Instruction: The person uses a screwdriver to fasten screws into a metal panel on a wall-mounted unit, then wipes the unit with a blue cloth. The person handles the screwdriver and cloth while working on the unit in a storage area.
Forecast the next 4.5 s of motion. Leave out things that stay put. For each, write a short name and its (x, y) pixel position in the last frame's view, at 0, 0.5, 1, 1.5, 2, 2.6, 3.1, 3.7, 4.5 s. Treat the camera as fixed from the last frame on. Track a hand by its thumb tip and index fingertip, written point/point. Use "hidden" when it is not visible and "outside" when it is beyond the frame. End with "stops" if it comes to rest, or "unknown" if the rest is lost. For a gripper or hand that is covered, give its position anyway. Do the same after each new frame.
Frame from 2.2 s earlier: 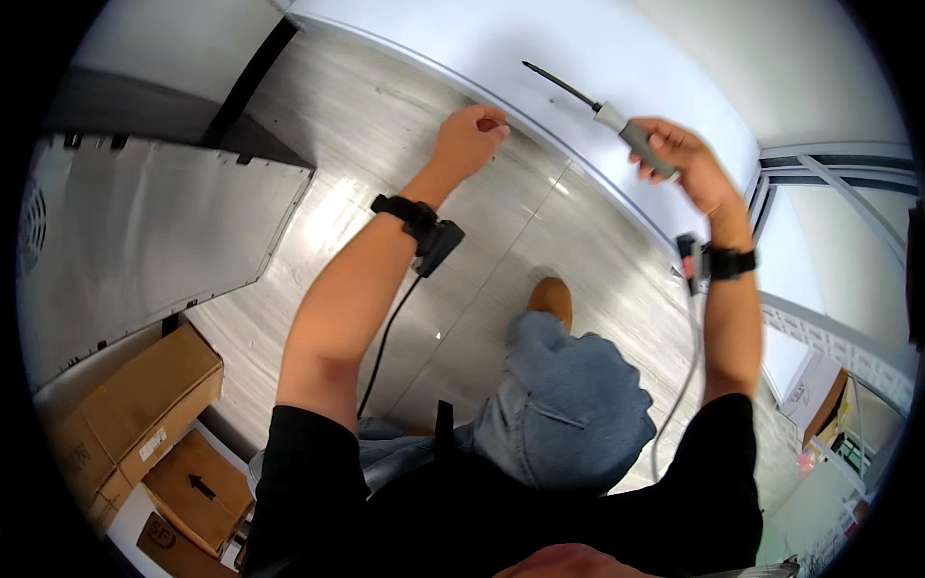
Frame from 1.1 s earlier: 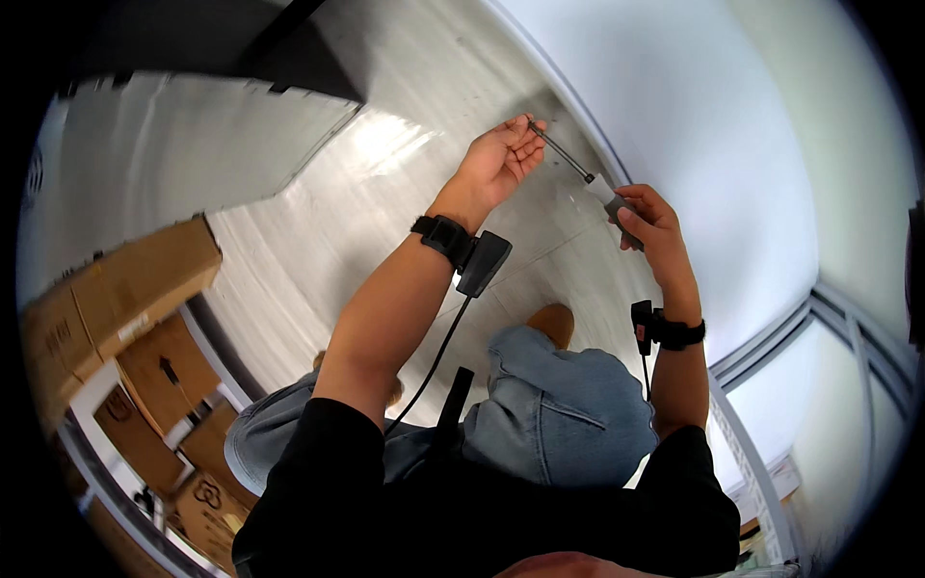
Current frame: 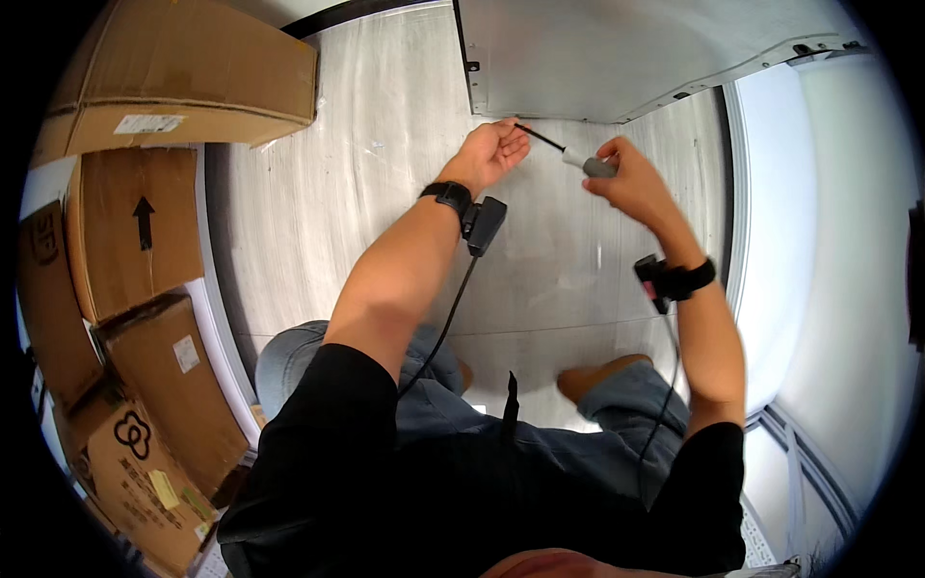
grey-handled screwdriver: (572, 158) (491, 194) (482, 181) (481, 174) stops
small screw: (515, 123) (485, 133) (481, 118) (481, 114) (480, 112) hidden hidden hidden hidden
left hand: (513, 125)/(522, 126) (482, 129)/(487, 132) (479, 115)/(484, 118) stops
right hand: (589, 184)/(605, 165) (491, 210)/(490, 212) (481, 198)/(481, 205) (481, 194)/(480, 201) (481, 197)/(480, 203) (484, 192)/(473, 203) (490, 192)/(473, 206) stops

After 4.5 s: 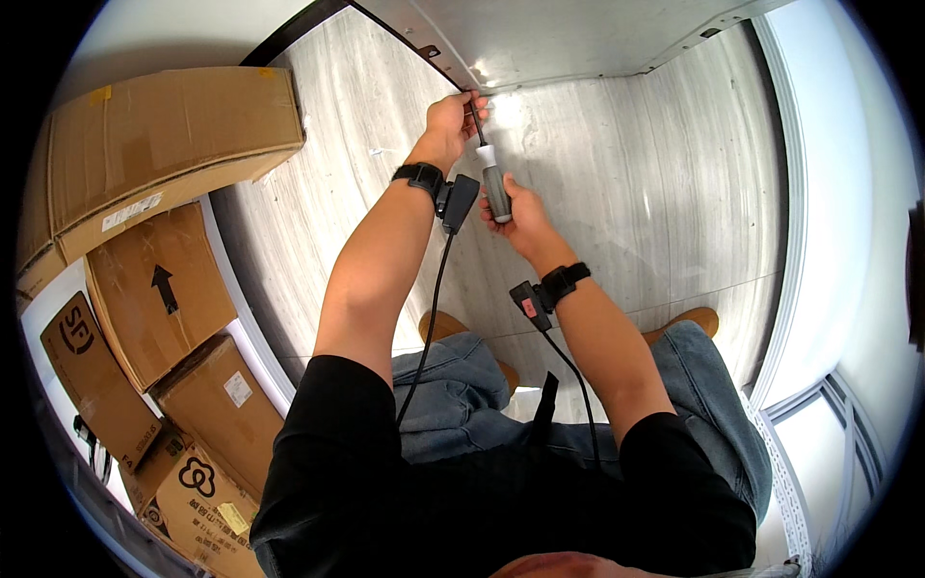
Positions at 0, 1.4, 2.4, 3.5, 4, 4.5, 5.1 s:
grey-handled screwdriver: (486, 156) (491, 204) hidden hidden hidden hidden hidden
left hand: (466, 94)/(477, 95) (454, 137)/(447, 116) unknown
right hand: (501, 172)/(490, 189) (533, 201)/(528, 231) unknown

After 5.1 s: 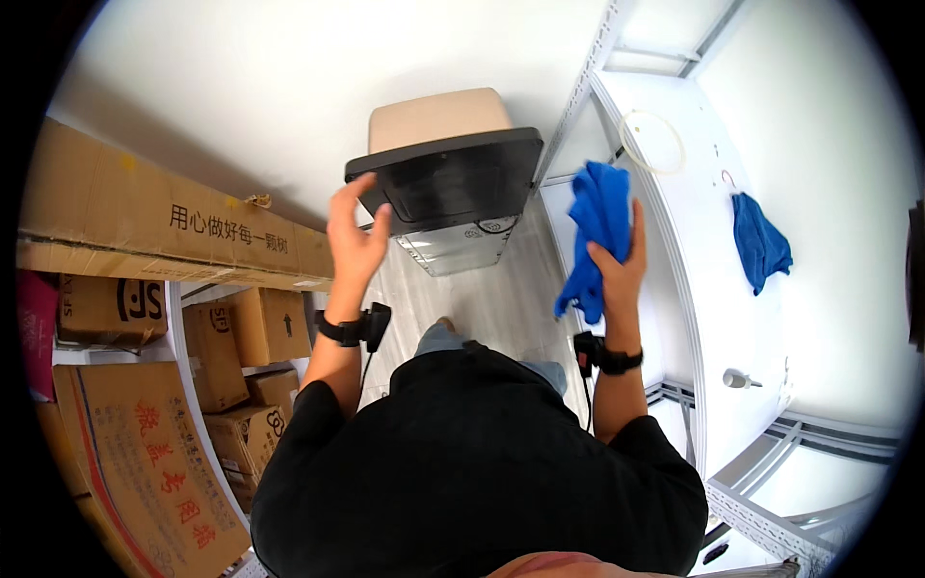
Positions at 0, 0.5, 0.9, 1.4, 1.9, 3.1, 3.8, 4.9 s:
bright blue cloth: (597, 231) (493, 127) (470, 124) (324, 145) (431, 129) (406, 103) (350, 119) (403, 105)
left hand: (384, 211)/(368, 179) (372, 195)/(355, 164) (370, 197)/(360, 176) (377, 196)/(374, 184) (375, 198)/(377, 181) (370, 166)/(363, 150) (374, 165)/(371, 155) (377, 163)/(377, 155)
right hand: (592, 243)/(628, 199) (526, 155)/(520, 110) (507, 165)/(486, 121) (369, 193)/(344, 157) (484, 160)/(465, 123) (433, 134)/(434, 106) (376, 154)/(369, 127) (442, 142)/(439, 110)

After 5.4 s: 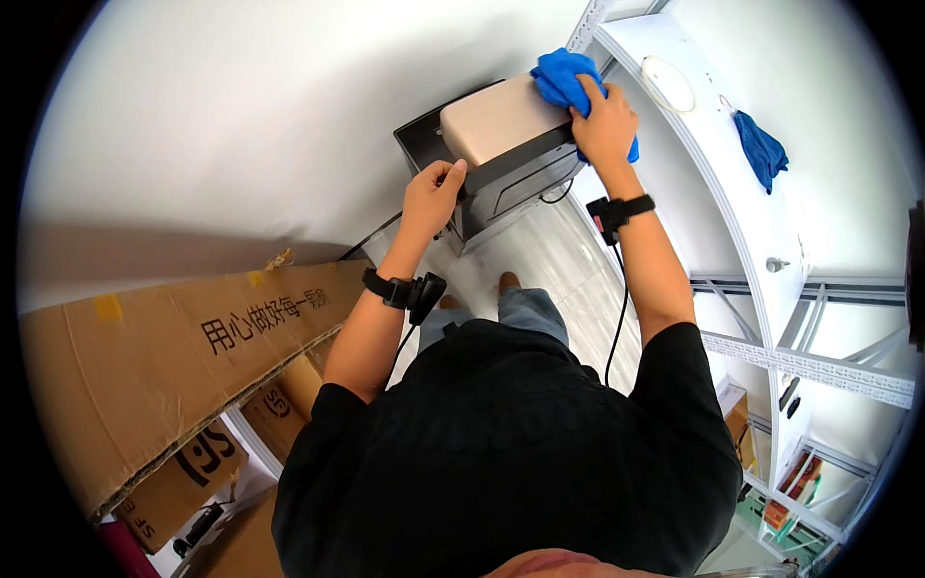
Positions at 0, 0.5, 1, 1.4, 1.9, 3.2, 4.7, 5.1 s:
bright blue cloth: (575, 90) (430, 186) (575, 99) (610, 104) (609, 103) (546, 152) (522, 196) (593, 160)
left hand: (459, 165)/(459, 176) (423, 181)/(437, 175) (510, 164)/(506, 148) (484, 158)/(485, 141) (468, 153)/(464, 140) (490, 154)/(476, 144) (466, 210)/(492, 156) (490, 184)/(484, 160)
right hand: (574, 108)/(581, 78) (456, 214)/(427, 181) (587, 121)/(596, 89) (614, 111)/(625, 88) (613, 116)/(620, 88) (576, 169)/(558, 151) (533, 216)/(531, 187) (587, 170)/(601, 138)

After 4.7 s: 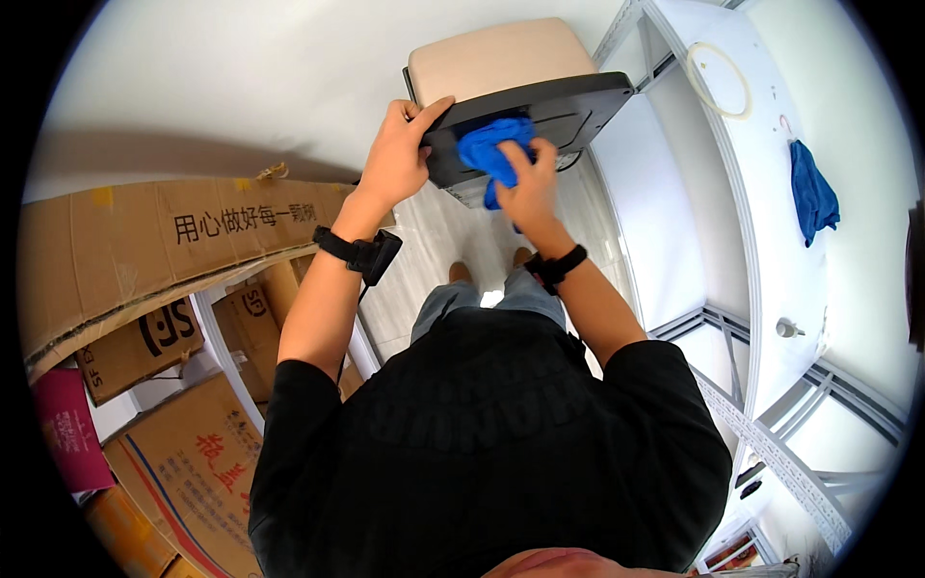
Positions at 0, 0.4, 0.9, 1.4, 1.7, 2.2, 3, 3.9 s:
bright blue cloth: (496, 152) (587, 130) (461, 152) (613, 117) (591, 144) (573, 137) (470, 191) (482, 181)
left hand: (419, 152)/(452, 100) (439, 128)/(447, 103) (439, 116)/(443, 97) (441, 141)/(447, 99) (436, 145)/(445, 100) (433, 148)/(445, 101) (441, 136)/(450, 100) (433, 151)/(448, 105)
right hand: (507, 176)/(504, 143) (580, 141)/(600, 107) (461, 176)/(441, 150) (614, 132)/(619, 102) (591, 158)/(595, 130) (568, 154)/(577, 125) (471, 198)/(444, 187) (499, 196)/(475, 173)

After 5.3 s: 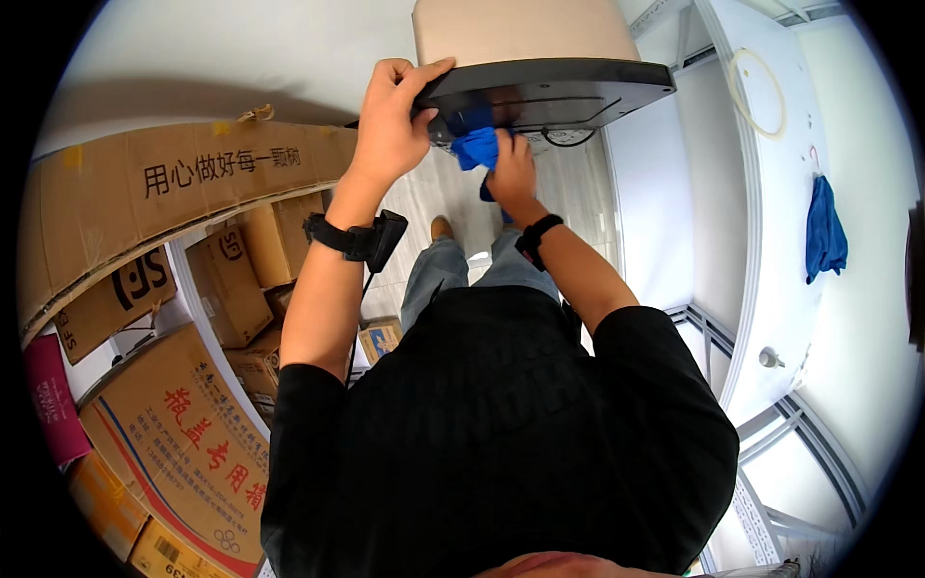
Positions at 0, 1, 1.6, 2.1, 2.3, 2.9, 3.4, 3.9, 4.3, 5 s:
bright blue cloth: (478, 152) (516, 149) (459, 146) (535, 135) (556, 135) (569, 133) (563, 138) (470, 146) (462, 151) (467, 161)
left hand: (428, 113)/(450, 63) (446, 145)/(431, 125) (443, 130)/(433, 104) (424, 127)/(407, 102) (424, 127)/(406, 102) (419, 124)/(403, 100) (418, 133)/(407, 111) (434, 167)/(444, 138) (429, 165)/(446, 140) (436, 154)/(448, 142)
right hand: (498, 165)/(499, 130) (523, 158)/(537, 137) (465, 151)/(461, 143) (541, 141)/(547, 131) (559, 140)/(571, 129) (571, 142)/(582, 129) (565, 146)/(574, 132) (483, 151)/(471, 145) (469, 155)/(458, 149) (475, 163)/(465, 156)

